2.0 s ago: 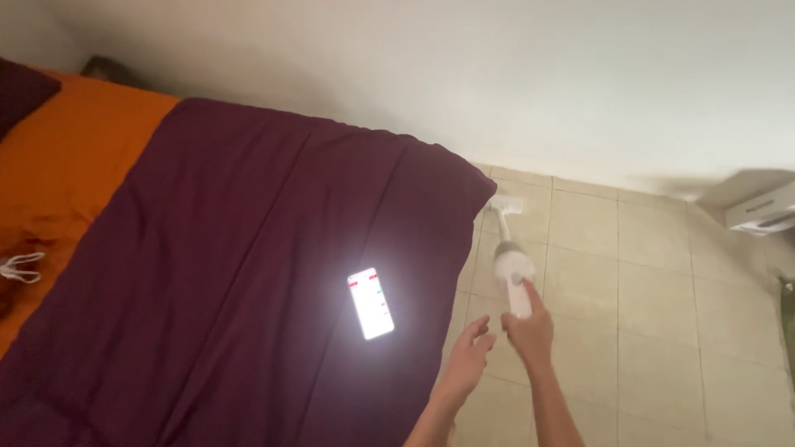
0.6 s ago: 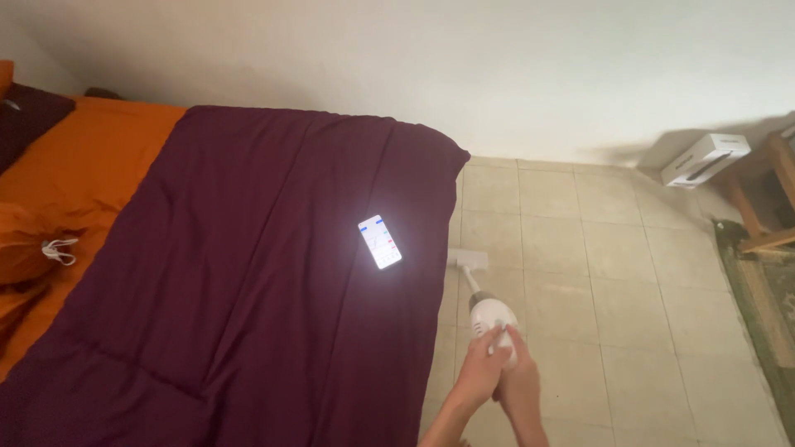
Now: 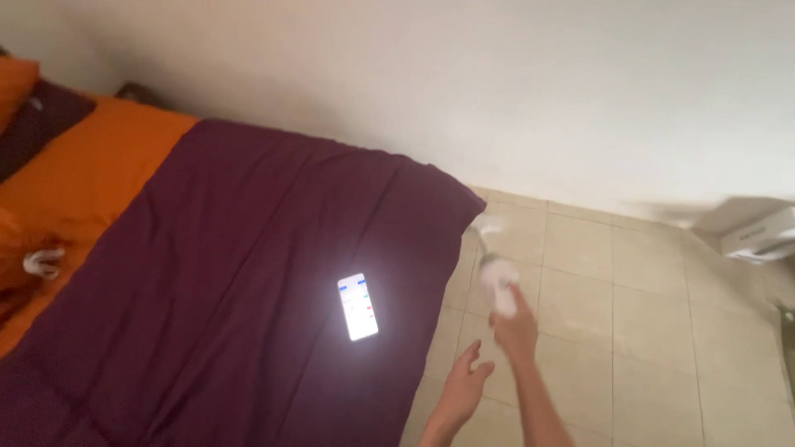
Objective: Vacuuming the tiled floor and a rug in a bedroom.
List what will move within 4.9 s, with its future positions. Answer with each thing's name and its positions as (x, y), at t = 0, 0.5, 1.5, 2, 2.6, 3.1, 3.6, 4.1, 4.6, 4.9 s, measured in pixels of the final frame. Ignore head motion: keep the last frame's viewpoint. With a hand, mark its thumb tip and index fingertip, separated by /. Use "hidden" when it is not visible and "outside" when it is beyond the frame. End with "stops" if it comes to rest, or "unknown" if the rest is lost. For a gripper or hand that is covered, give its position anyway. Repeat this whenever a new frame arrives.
white stick vacuum cleaner: (496, 269) (502, 271) outside outside outside outside (547, 409) outside (494, 362) (511, 260)
left hand: (489, 365)/(476, 341) (484, 381)/(469, 356) outside outside outside outside outside/(587, 443) outside (497, 436)/(483, 392) (485, 337)/(481, 318)
right hand: (494, 318)/(509, 283) (505, 319)/(517, 278) outside outside outside outside outside/(583, 423) outside (483, 423)/(517, 407) (508, 292)/(528, 282)

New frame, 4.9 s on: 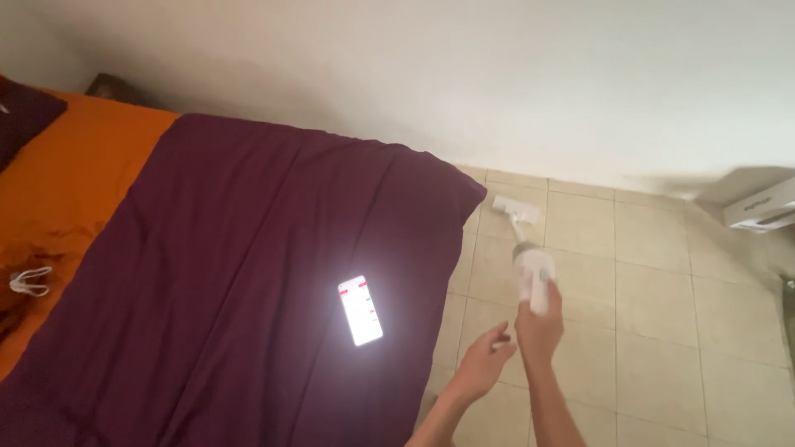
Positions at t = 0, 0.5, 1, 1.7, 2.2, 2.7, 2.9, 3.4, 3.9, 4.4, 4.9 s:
white stick vacuum cleaner: (530, 258) (545, 273) (598, 441) (731, 269) (733, 421) outside outside outside outside outside outside
left hand: (511, 345)/(502, 323) (521, 341)/(513, 324) outside (671, 341)/(650, 323) (715, 439)/outside outside outside outside outside outside outside
right hand: (530, 294)/(550, 280) (540, 311)/(560, 294) outside (706, 307)/(737, 286) outside outside outside outside outside outside outside

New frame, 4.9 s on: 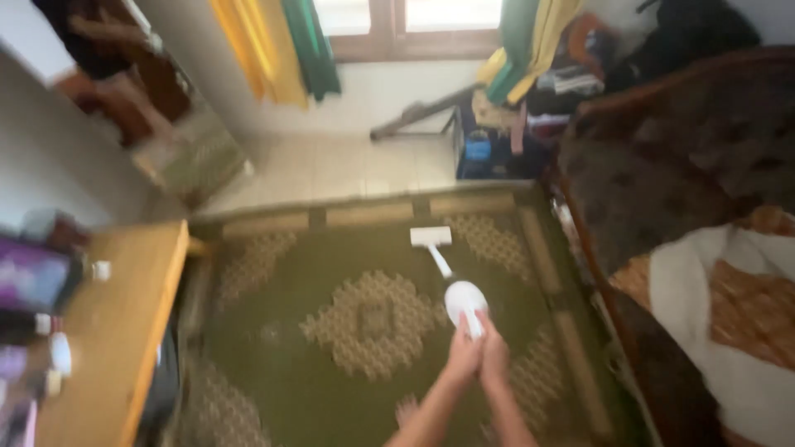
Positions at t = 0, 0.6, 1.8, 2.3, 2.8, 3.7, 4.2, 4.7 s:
white stick vacuum cleaner: (461, 292) (438, 225) (561, 242) (561, 219) (627, 273) (633, 390) outside outside
left hand: (482, 346)/(462, 328) (454, 256)/(438, 243) (587, 269)/(562, 260) (587, 251)/(554, 240) (670, 295)/(625, 283) (651, 419)/(602, 394) outside outside
right hand: (482, 334)/(467, 338) (456, 250)/(453, 237) (589, 259)/(586, 247) (584, 257)/(581, 240) unknown

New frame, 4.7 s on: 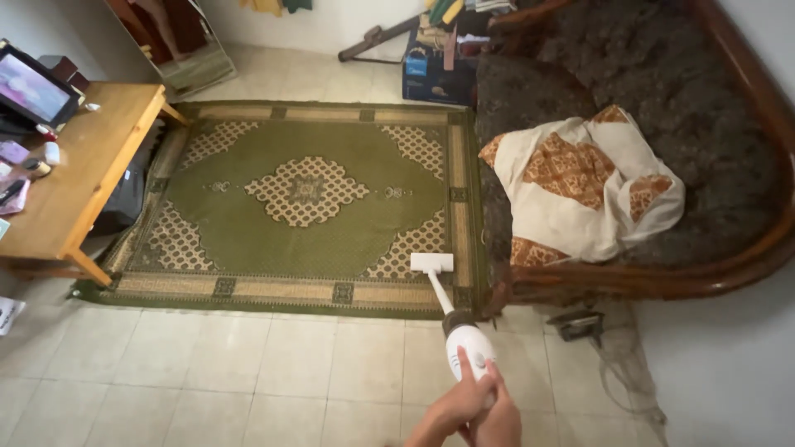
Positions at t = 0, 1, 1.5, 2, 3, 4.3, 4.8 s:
white stick vacuum cleaner: (463, 337) (452, 157) (473, 70) (472, 78) (442, 262) (391, 235) (384, 126)
left hand: (490, 371)/(451, 351) (473, 185)/(456, 177) (489, 88)/(464, 95) (477, 107)/(474, 109) (452, 291)/(451, 270) (400, 269)/(389, 250) (392, 155)/(385, 144)
right hand: (472, 382)/(488, 360) (437, 175)/(466, 156) (464, 89)/(479, 64) (469, 99)/(482, 82) (448, 294)/(462, 278) (395, 265)/(409, 257) (387, 139)/(398, 136)

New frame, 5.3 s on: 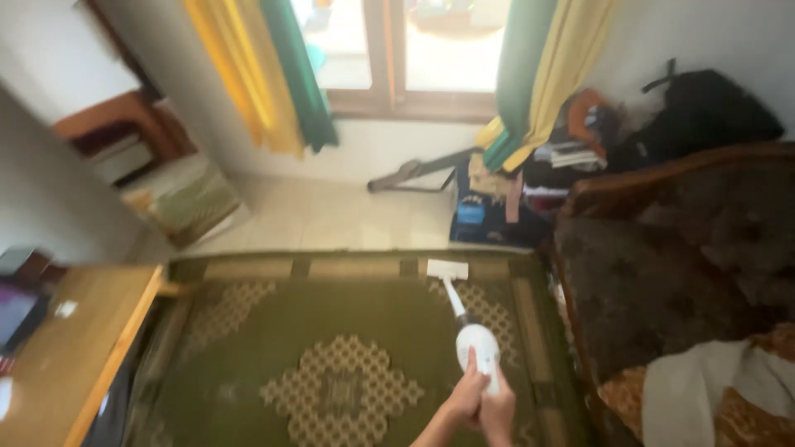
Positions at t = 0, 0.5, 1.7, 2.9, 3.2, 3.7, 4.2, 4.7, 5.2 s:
white stick vacuum cleaner: (473, 338) (454, 308) outside outside outside (386, 368) (377, 287) (365, 308) (366, 445)
left hand: (486, 373)/(469, 344) (460, 342)/(451, 317) outside outside outside (401, 398)/(411, 405) (387, 315)/(395, 323) (374, 336)/(381, 347) outside
right hand: (483, 374)/(492, 358) (454, 339)/(463, 330) outside outside outside (393, 408)/(406, 387) (374, 317)/(389, 304) (364, 342)/(379, 329) outside

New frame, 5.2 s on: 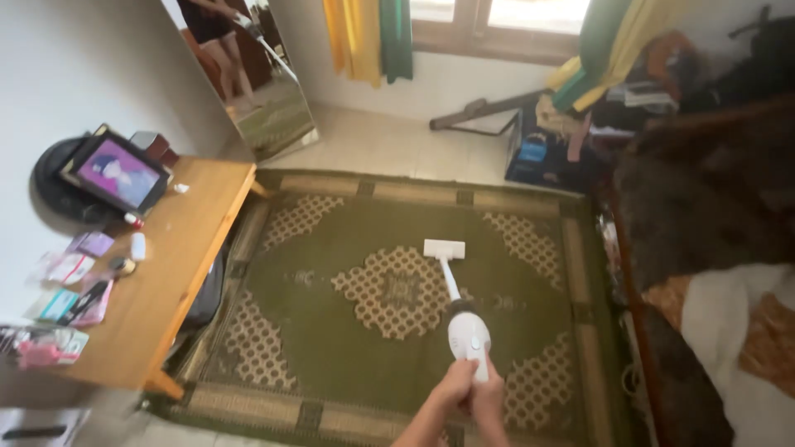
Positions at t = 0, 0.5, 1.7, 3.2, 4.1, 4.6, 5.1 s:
white stick vacuum cleaner: (465, 323) (468, 423) outside (389, 185) (377, 350) outside outside
left hand: (476, 364)/(478, 371) outside outside (384, 210)/(391, 201) (373, 386)/(378, 365) outside outside
right hand: (469, 371)/(479, 353) outside outside (383, 206)/(395, 198) (376, 396)/(387, 375) outside outside

